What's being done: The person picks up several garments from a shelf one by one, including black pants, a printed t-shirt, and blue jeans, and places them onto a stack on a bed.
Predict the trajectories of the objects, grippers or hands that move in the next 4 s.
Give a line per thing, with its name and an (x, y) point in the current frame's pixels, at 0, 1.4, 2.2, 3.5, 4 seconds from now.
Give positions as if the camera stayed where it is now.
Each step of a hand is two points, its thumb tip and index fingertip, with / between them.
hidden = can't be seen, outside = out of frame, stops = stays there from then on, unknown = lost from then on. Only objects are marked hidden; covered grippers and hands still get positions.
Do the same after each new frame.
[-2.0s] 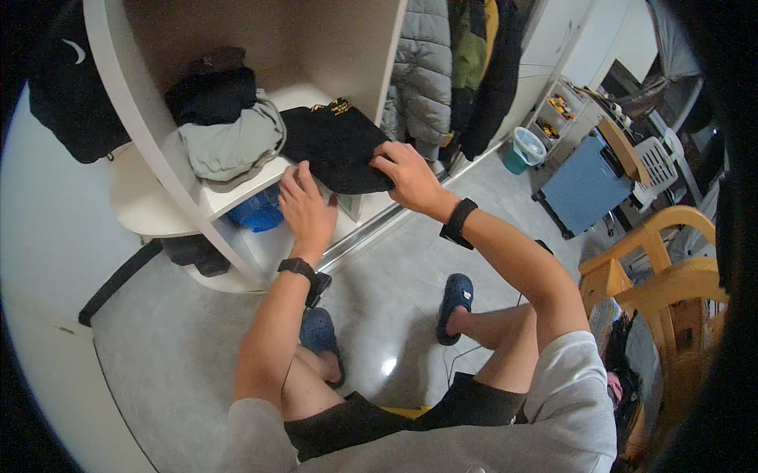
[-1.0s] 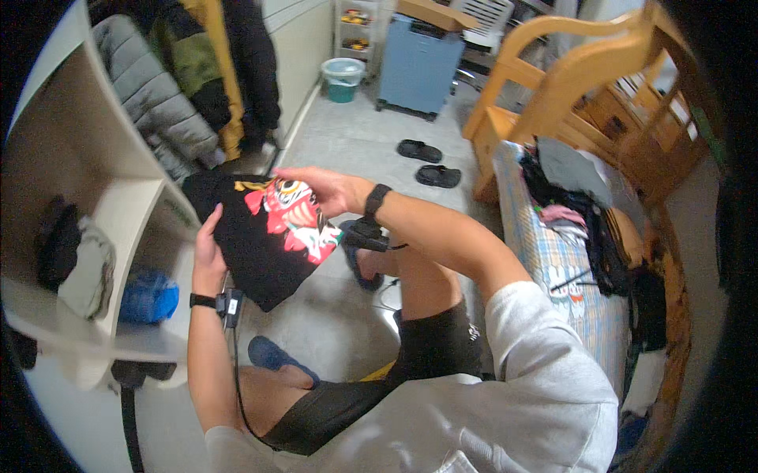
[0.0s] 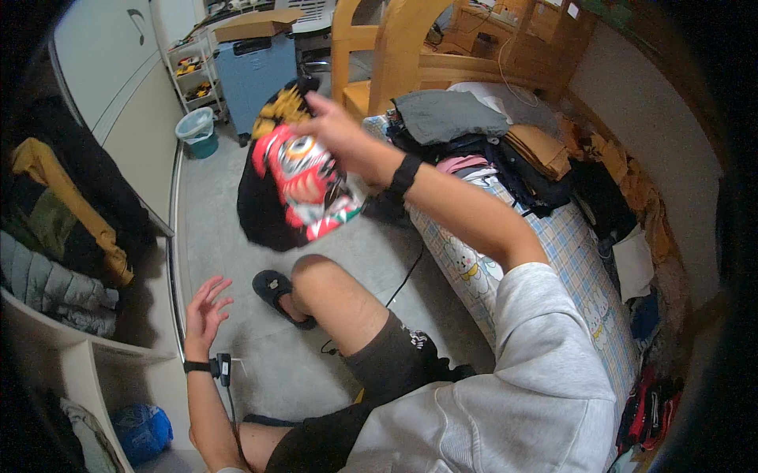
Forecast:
black t-shirt with red print: (294, 171) (465, 114) (463, 120) stops
left hand: (206, 287)/(220, 277) (226, 311)/(230, 307) (193, 337)/(196, 329) (161, 371)/(158, 371) (155, 372)/(155, 373)
right hand: (293, 128)/(293, 106) (497, 112)/(504, 113) (320, 117)/(300, 91) unknown

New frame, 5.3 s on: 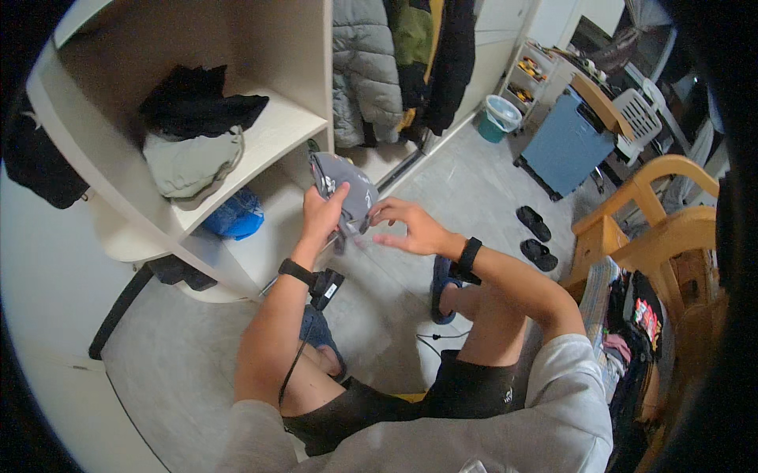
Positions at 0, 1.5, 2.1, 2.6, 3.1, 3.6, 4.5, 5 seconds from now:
gray printed t-shirt: (347, 193) (658, 298) (657, 303) (648, 314) stops
black shorts with white logo: (199, 104) (199, 104) (199, 104) (199, 104) (199, 104) (184, 102) (264, 98) (353, 116)
left hand: (348, 184)/(343, 185) (402, 212)/(400, 210) (389, 231)/(388, 223) (395, 254)/(396, 249) (359, 245)/(360, 243) (339, 236)/(339, 234) (348, 224)/(344, 218) (334, 198)/(323, 189)
right hand: (381, 233)/(377, 217) (664, 299)/(662, 297) (650, 316)/(658, 328) (605, 249)/(611, 239) (314, 132)/(314, 109) (180, 132)/(185, 84) (257, 71)/(254, 62) (388, 58)/(386, 57)

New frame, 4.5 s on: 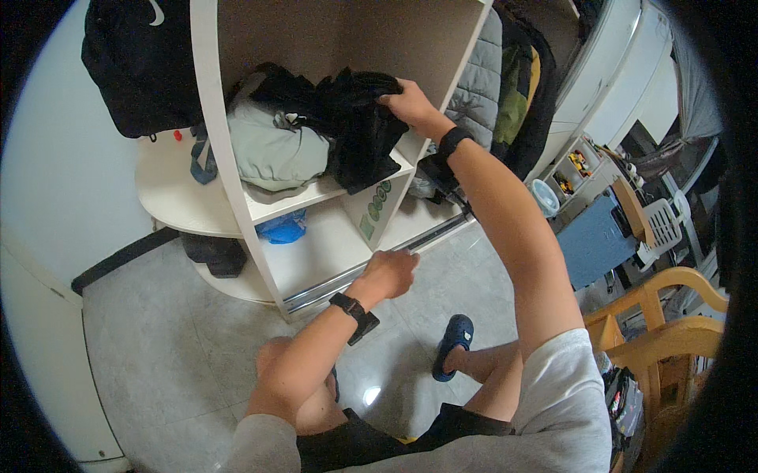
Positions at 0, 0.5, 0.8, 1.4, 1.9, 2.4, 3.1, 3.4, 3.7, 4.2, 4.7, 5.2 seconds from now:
black shorts with white logo: (359, 124) (436, 174) (492, 223) (532, 225) (522, 236) (505, 241) (453, 290) (443, 279) (476, 251) (495, 256) (492, 264) (446, 260)
left hand: (409, 274)/(406, 268) (404, 246)/(395, 234) (422, 260)/(417, 250) (452, 271)/(437, 266) (454, 246)/(447, 256) (457, 246)/(450, 231) (476, 256)/(471, 243) (467, 237)/(457, 233) (470, 274)/(462, 247) (465, 303)/(468, 275) (476, 305)/(470, 295) (431, 230)/(454, 236)
right hand: (377, 99)/(374, 89) (503, 141)/(497, 138) (551, 167)/(544, 173) (591, 184)/(579, 188) (575, 195)/(564, 193) (550, 210)/(543, 191) (500, 278)/(487, 264) (478, 250)/(484, 224) (525, 219)/(522, 200) (569, 187)/(560, 168) (566, 180)/(555, 167) (520, 285)/(513, 268)

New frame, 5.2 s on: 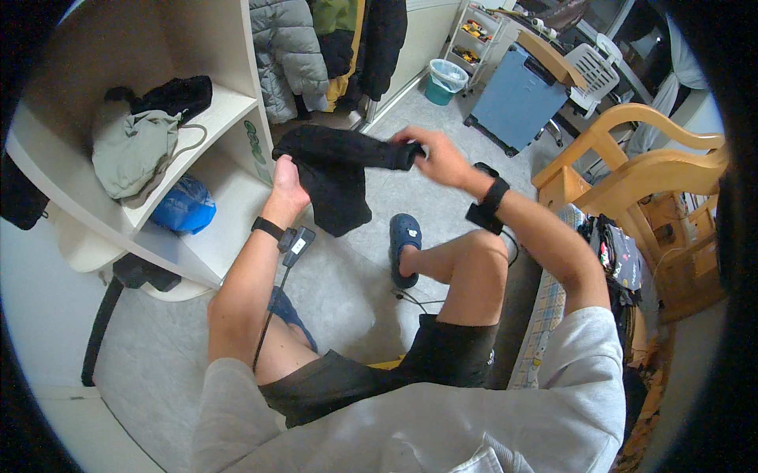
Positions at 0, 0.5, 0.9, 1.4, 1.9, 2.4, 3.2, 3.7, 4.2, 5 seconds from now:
black shorts with white logo: (334, 166) (322, 142) (359, 171) (498, 188) (614, 238) (607, 244) (620, 260) stops
plain black shorts: (175, 98) (175, 98) (175, 98) (175, 98) (175, 98) (175, 98) (175, 98) (169, 96) (244, 96) (575, 254)
left hand: (301, 144)/(327, 138) (335, 146)/(346, 133) (391, 175)/(371, 140) (414, 178)/(416, 159) (411, 199)/(412, 182) (358, 215)/(356, 203) (242, 154)/(236, 134) (209, 102)/(212, 86) (253, 67)/(259, 48) (594, 164)/(568, 153)
right hand: (418, 157)/(399, 143) (338, 207)/(342, 155) (376, 181)/(372, 173) (528, 191)/(523, 180) (640, 244)/(631, 237) (621, 266)/(617, 276) (557, 250)/(559, 243) (614, 347)/(616, 345) (556, 268)/(557, 264) (598, 204)/(591, 187)

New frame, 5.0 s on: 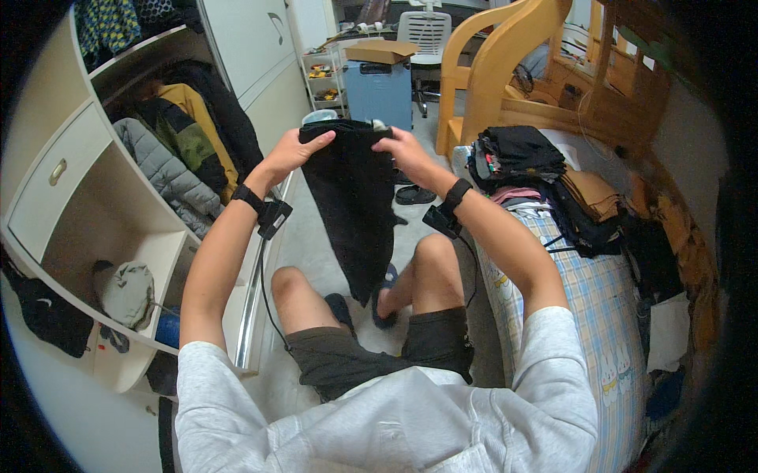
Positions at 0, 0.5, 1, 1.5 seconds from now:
plain black shorts: (353, 195) (356, 166) (362, 183) (371, 209)
left hand: (335, 136)/(330, 141) (330, 123)/(332, 118) (314, 170)/(320, 169) (338, 219)/(333, 188)
right hand: (374, 149)/(370, 142) (368, 110)/(364, 109) (363, 156)/(359, 157) (384, 186)/(383, 190)

